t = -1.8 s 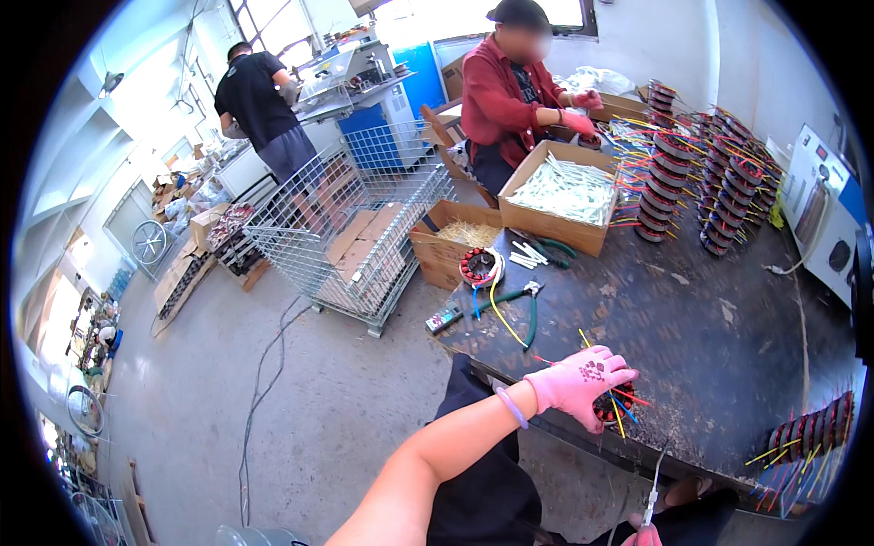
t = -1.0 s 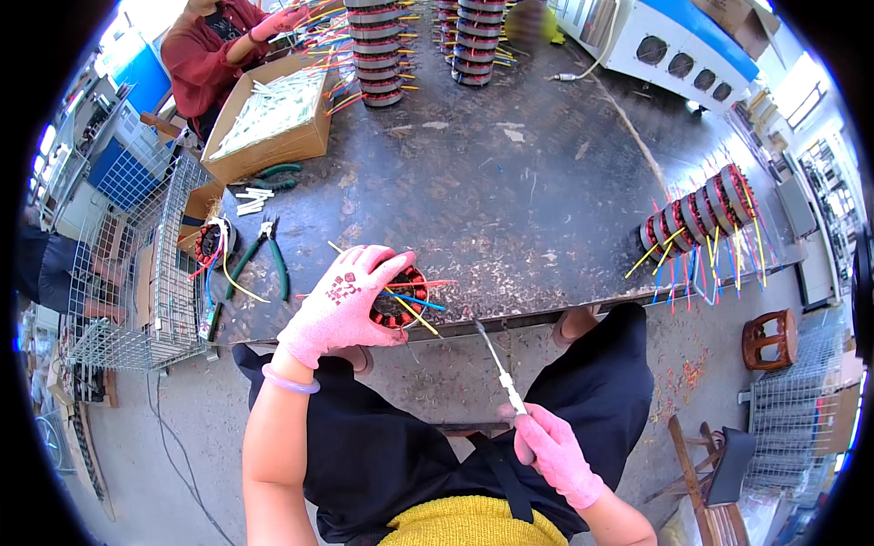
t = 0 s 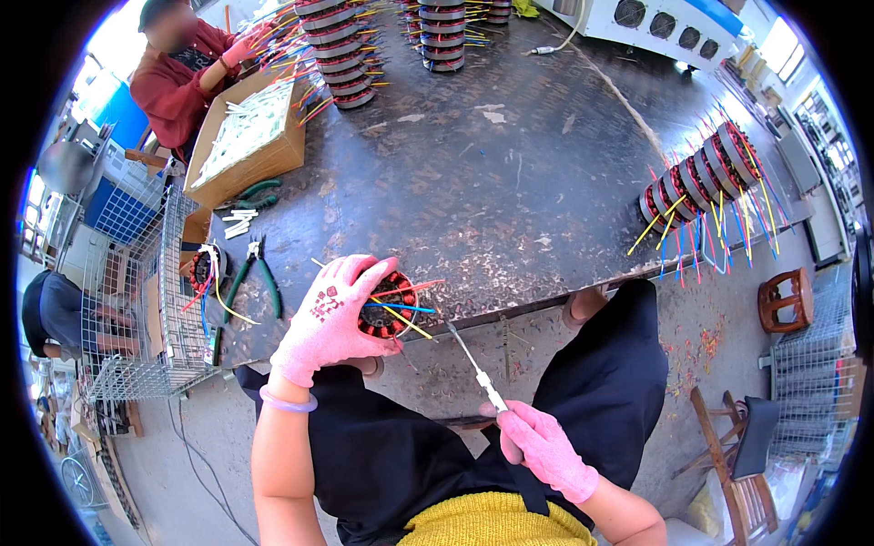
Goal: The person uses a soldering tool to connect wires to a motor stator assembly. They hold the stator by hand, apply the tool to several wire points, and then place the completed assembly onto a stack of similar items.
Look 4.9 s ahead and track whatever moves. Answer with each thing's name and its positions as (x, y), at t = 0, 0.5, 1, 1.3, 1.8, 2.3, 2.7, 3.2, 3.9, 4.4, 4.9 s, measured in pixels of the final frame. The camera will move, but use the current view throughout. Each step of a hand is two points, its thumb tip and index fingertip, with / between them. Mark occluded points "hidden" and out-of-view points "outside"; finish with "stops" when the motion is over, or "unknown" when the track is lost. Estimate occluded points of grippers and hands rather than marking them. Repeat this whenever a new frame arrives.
motor stator with colored wires: (386, 304) (385, 304) (386, 304) (386, 304) (385, 305) (386, 304) (384, 305) (383, 305) (403, 303) (405, 294) (403, 296)
slim metal soldering torch: (488, 386) (488, 386) (488, 387) (486, 386) (486, 386) (486, 386) (487, 386) (488, 386) (510, 372) (523, 346) (544, 370)

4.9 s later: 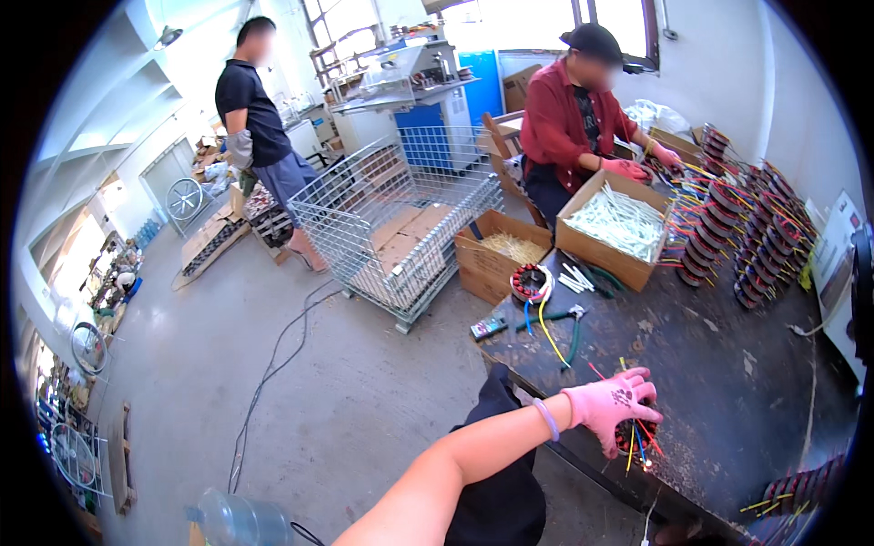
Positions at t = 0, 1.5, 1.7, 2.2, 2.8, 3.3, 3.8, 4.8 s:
slim metal soldering torch: (645, 541) hidden hidden (633, 534) (621, 521) stops
right hand: outside outside outside outside (613, 545)/(602, 532) stops

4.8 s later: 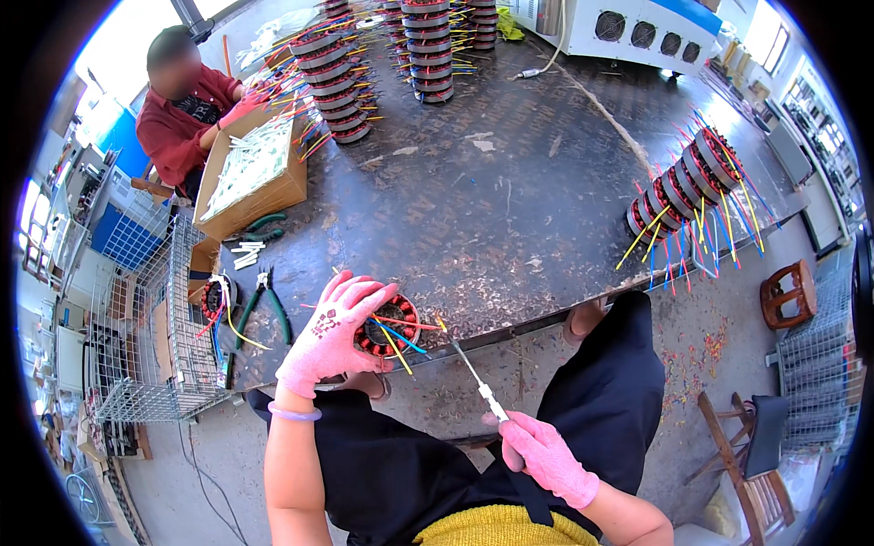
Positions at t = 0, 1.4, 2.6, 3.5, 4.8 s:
right hand: (503, 426)/(483, 420) (517, 416)/(495, 415) (500, 426)/(479, 421) stops

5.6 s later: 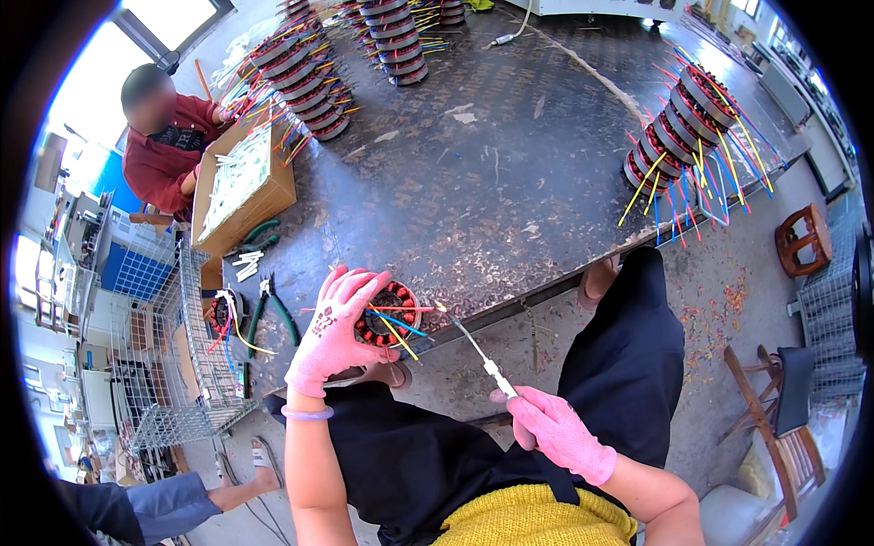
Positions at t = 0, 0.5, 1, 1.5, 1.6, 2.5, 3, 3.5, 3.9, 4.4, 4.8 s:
motor stator with colored wires: (388, 314) (389, 313) (362, 240) (359, 182) stops
motor stator with colored wires: (706, 96) (706, 96) (706, 96) (706, 96) (706, 96) (692, 97) (532, 154) (390, 290) (390, 286) (390, 298) (384, 294)
slim metal soldering torch: (496, 374) (500, 373) (561, 360) (597, 351) (602, 350) (742, 346) (703, 350) (564, 357) (551, 359) (527, 375) (514, 383)
left hand: (394, 355)/(387, 275) (396, 354)/(389, 275) (388, 269)/(349, 213) (380, 204)/(331, 166) (377, 206)/(327, 164) (680, 123)/(680, 96) (488, 222)/(510, 185) (361, 309)/(372, 296) (428, 306)/(359, 264) (413, 327)/(381, 260) (401, 322)/(373, 264)
right hand: (513, 402)/(491, 400) (517, 400)/(494, 399) (581, 390)/(555, 387) (612, 387)/(585, 380) (614, 389)/(587, 380) (741, 378)/(719, 399) (707, 391)/(672, 370) (582, 392)/(557, 380) (568, 388)/(547, 383) (544, 400)/(536, 405) (532, 409)/(511, 406)

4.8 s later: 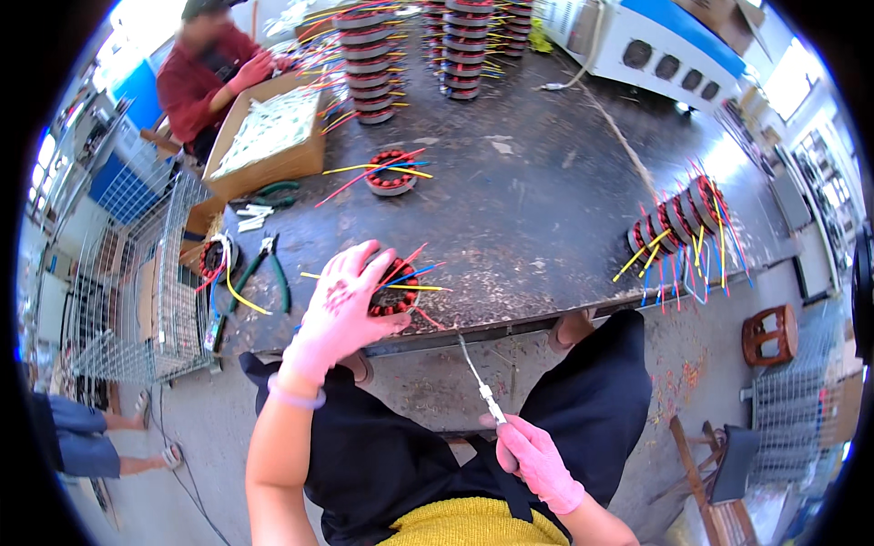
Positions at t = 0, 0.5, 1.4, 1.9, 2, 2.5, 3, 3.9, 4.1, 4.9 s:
left hand: (396, 317)/(386, 256) (462, 397)/(483, 398) (473, 394)/(496, 401) (473, 391)/(495, 400) (474, 389)/(495, 400) (450, 388)/(454, 378) (394, 331)/(390, 255) (390, 335)/(390, 257) unknown
right hand: (502, 425)/(480, 420) (511, 436)/(477, 436) (519, 434)/(484, 433) (518, 432)/(483, 434) (519, 430)/(484, 433) (520, 426)/(493, 426) (498, 429)/(480, 427) (487, 431)/(469, 428) stops

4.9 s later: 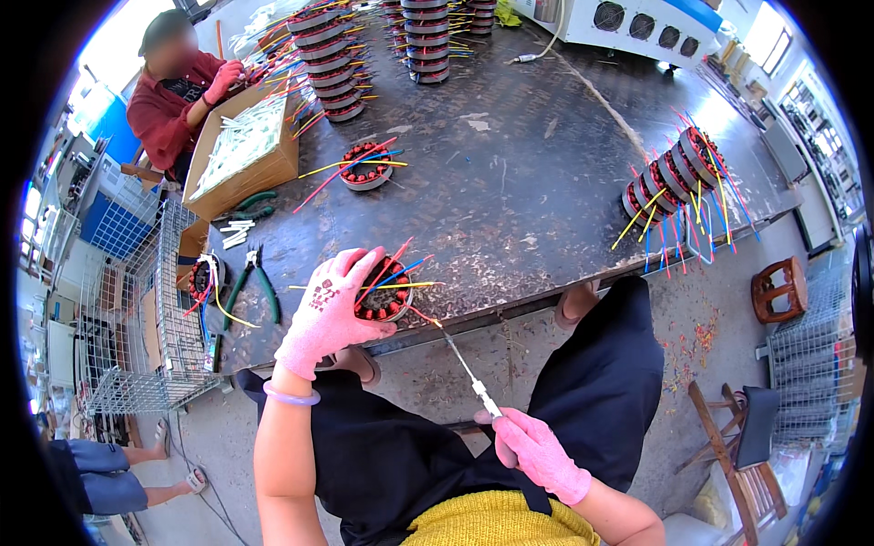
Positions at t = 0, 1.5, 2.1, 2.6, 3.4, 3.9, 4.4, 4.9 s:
slim metal soldering torch: (483, 394) (501, 388) (498, 387) (487, 392) stops
right hand: (497, 421)/(477, 422) (515, 413)/(493, 413) (510, 417)/(492, 412) (501, 422)/(482, 416) stops

